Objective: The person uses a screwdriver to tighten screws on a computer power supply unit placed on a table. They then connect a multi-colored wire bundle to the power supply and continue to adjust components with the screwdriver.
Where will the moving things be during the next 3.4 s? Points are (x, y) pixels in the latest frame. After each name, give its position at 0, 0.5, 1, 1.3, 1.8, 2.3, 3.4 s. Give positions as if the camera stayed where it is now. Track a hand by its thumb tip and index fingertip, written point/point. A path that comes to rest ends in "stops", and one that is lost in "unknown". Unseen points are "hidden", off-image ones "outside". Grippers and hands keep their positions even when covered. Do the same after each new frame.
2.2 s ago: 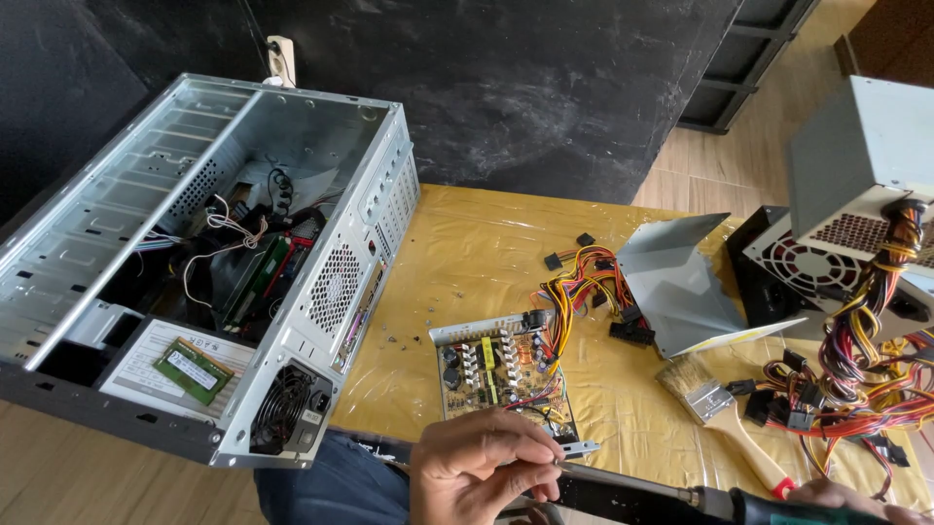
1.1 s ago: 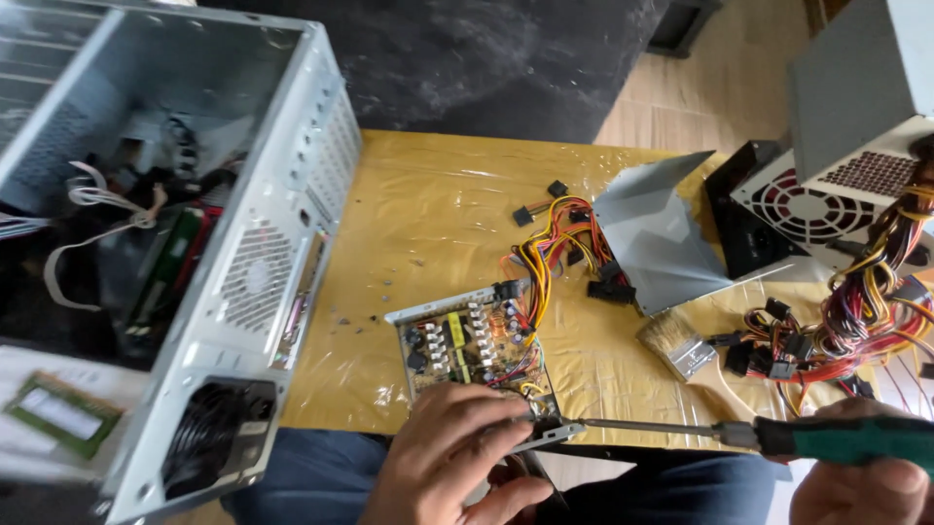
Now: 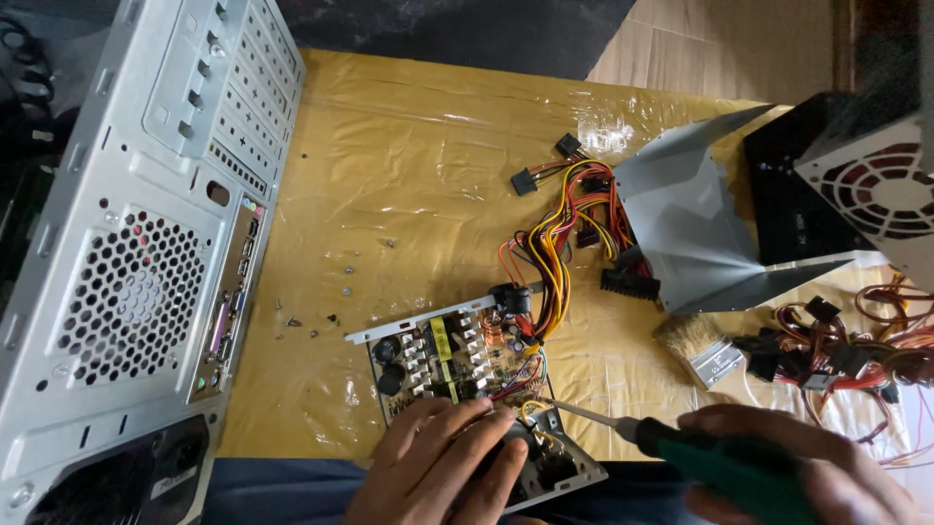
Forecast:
green-handled screwdriver: (664, 442) (651, 394) (645, 384) (641, 378) (636, 369) (654, 366) (735, 491)
open power supply unit with circuit board: (470, 394) (455, 382) (440, 369) (442, 365) (445, 377) (455, 378) (531, 430)
left hand: (531, 487)/(524, 446) (562, 449)/(557, 379) (552, 441)/(534, 402) (550, 441)/(539, 396) (536, 455)/(535, 409) (554, 467)/(535, 418) (483, 488)/(489, 466)
right hand: (805, 435)/(759, 396) (724, 394)/(720, 303) unknown

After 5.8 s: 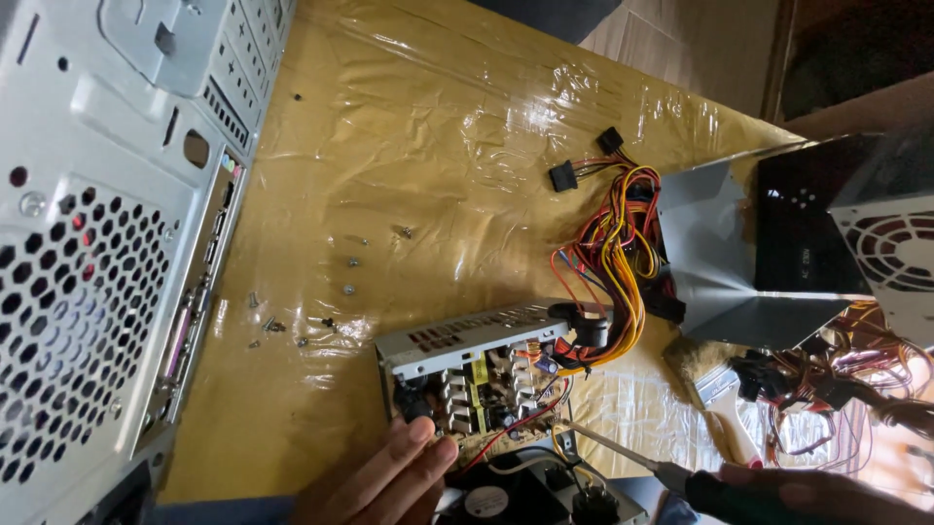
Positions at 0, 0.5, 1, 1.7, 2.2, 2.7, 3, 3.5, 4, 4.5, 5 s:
green-handled screwdriver: hidden hidden (697, 396) (770, 453) (743, 442) (727, 437) (734, 427) (733, 429) (786, 418) (727, 453) (788, 504)
open power supply unit with circuit board: (496, 416) (555, 405) (574, 393) stops
left hand: (431, 481)/(448, 447) outside/(512, 444) (425, 325)/(425, 296) (402, 231)/(424, 228) (461, 197)/(475, 195) (509, 224)/(501, 221) (520, 228)/(503, 221) (529, 244)/(514, 242) (544, 461)/(542, 444) outside outside

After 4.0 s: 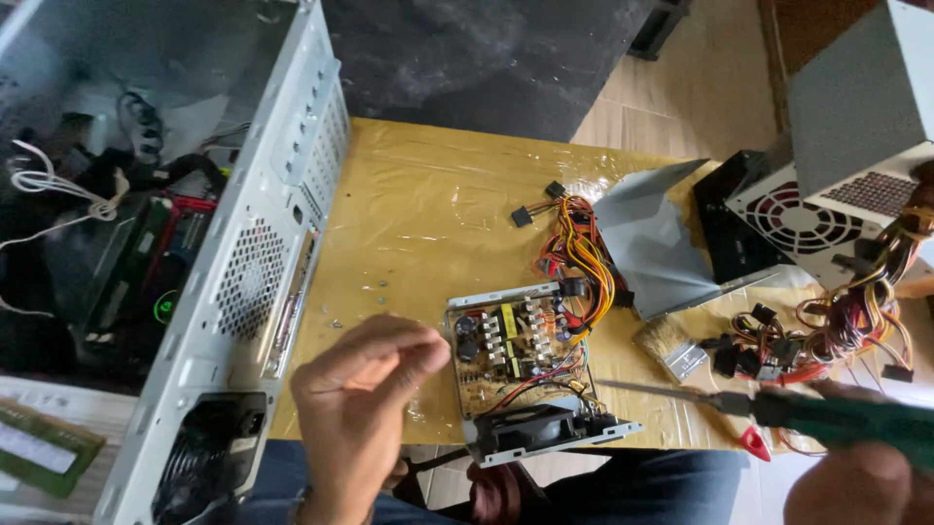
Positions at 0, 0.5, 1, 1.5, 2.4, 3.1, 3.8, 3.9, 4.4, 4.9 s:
green-handled screwdriver: (773, 408) (759, 472) (772, 481) (776, 482) (768, 454) (689, 378) (559, 361) (513, 351) (656, 356) (716, 380)
open power supply unit with circuit board: (522, 370) (522, 370) (522, 370) (522, 370) (522, 370) (522, 370) (520, 412) (525, 411) (520, 413) (535, 413)
small metal screw: hidden (541, 452) (558, 466) (561, 482) (576, 474) (497, 387) (448, 353) (416, 345) (492, 364) hidden
left hand: (442, 357)/(433, 339) (537, 466)/(533, 433) (561, 488)/(551, 449) (562, 487)/(557, 462) (579, 477)/(574, 459) (461, 432)/(450, 392) (465, 445)/(440, 373) (466, 439)/(438, 376) (451, 439)/(437, 379) (497, 425)/(466, 356)
right hand: (852, 443)/(831, 388) (824, 435)/(764, 437) (890, 504)/(849, 457) (908, 507)/(847, 464) (895, 485)/outside (771, 389)/(739, 363) (599, 379)/(607, 331) (564, 355)/(612, 303) (742, 374)/(718, 323) (717, 378)/(732, 341)

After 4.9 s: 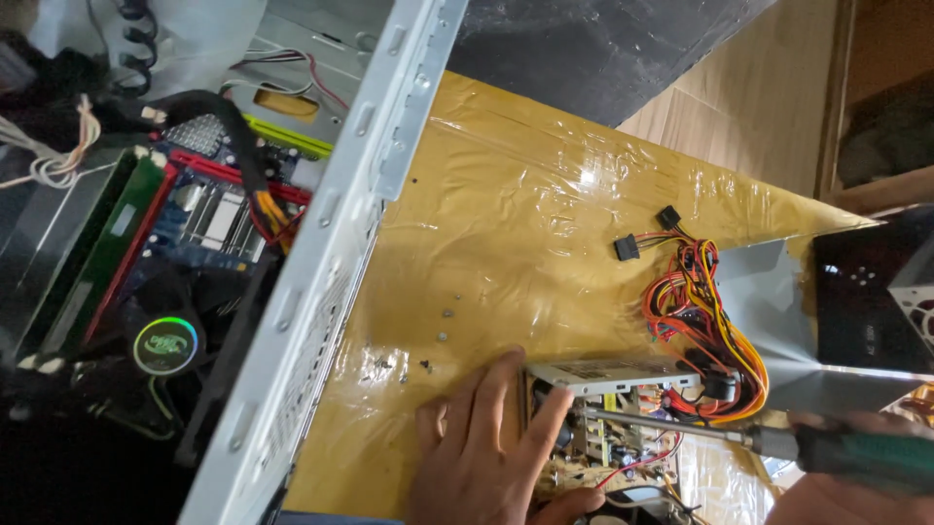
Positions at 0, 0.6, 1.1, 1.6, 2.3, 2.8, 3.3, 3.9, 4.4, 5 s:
green-handled screwdriver: (810, 445) (793, 481) hidden hidden (705, 436) (665, 412) (664, 413) (650, 424) (648, 394) (684, 366)
open power supply unit with circuit board: (616, 455) (631, 439) (635, 431) (634, 438) (630, 442) (630, 442) (631, 452) (630, 450) (623, 435) (622, 428)
left hand: (605, 487)/(562, 389) (607, 473)/(563, 393) (583, 435)/(538, 388) (562, 428)/(540, 428) (553, 434)/(525, 450) (555, 435)/(523, 444) (560, 437)/(526, 440) (559, 437)/(527, 438) (561, 448)/(535, 409) (573, 447)/(546, 402)
right hand: (815, 446)/(837, 407) (861, 430)/(844, 402) unknown

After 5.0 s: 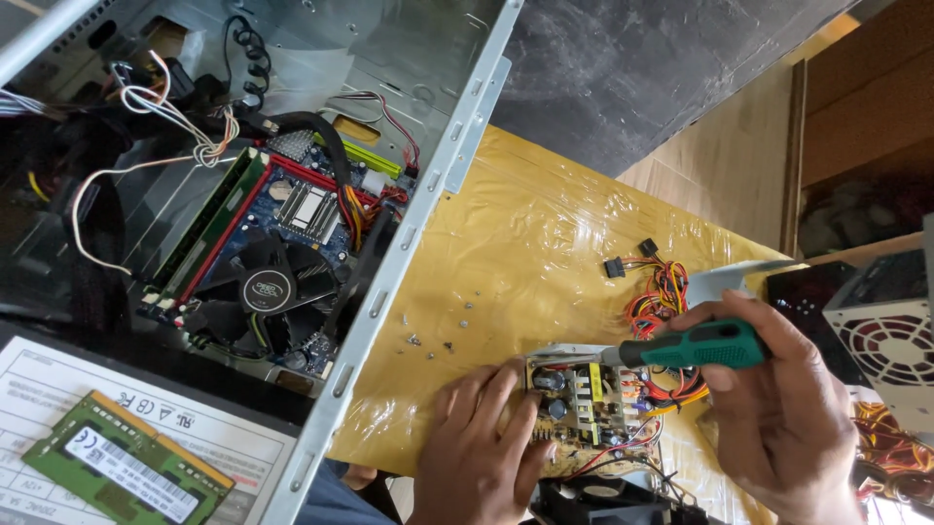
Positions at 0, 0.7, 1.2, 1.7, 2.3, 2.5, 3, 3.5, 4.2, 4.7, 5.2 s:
green-handled screwdriver: (647, 351) (612, 370) (603, 366) (609, 374) (603, 372) (602, 370) (600, 373) (619, 373) (616, 367) (629, 375) (629, 372)
right hand: (712, 369)/(729, 301) (658, 389)/(695, 312) (636, 405)/(670, 319) (643, 425)/(664, 334) (618, 411)/(669, 332) (626, 413)/(669, 335) (634, 412)/(662, 323) (627, 390)/(650, 329) (633, 394)/(643, 306) (622, 392)/(638, 334) (602, 392)/(620, 350)

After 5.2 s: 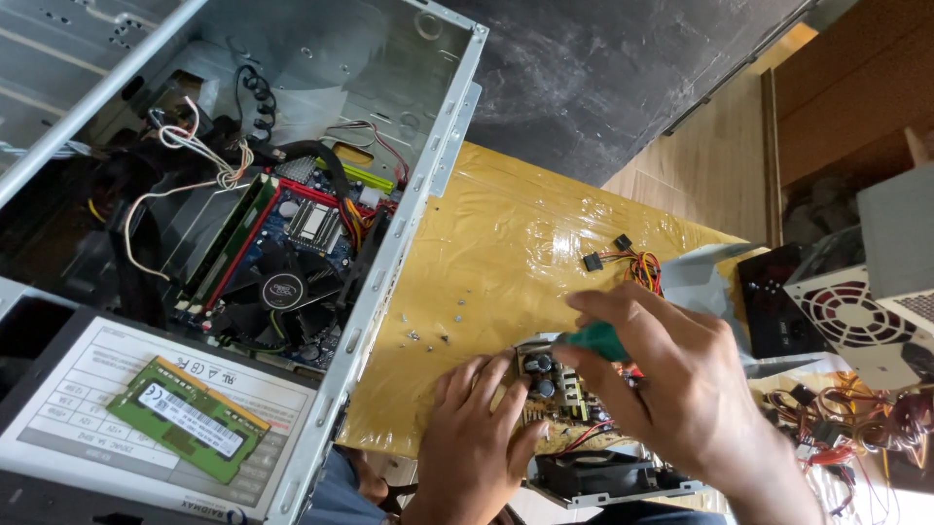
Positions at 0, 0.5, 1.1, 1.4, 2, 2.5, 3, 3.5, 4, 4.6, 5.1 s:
green-handled screwdriver: (582, 340) (589, 335) (594, 331) (586, 329) (593, 329) (603, 333) (576, 351) (573, 346) (573, 339) (616, 368) (781, 417)
right hand: (561, 360)/(574, 322) (558, 357)/(581, 320) (548, 351)/(574, 291) (546, 350)/(571, 312) (554, 345)/(582, 312) (571, 357)/(581, 321) (555, 355)/(570, 316) (568, 356)/(560, 307) (562, 355)/(563, 297) (597, 400)/(604, 348) (804, 446)/(821, 416)

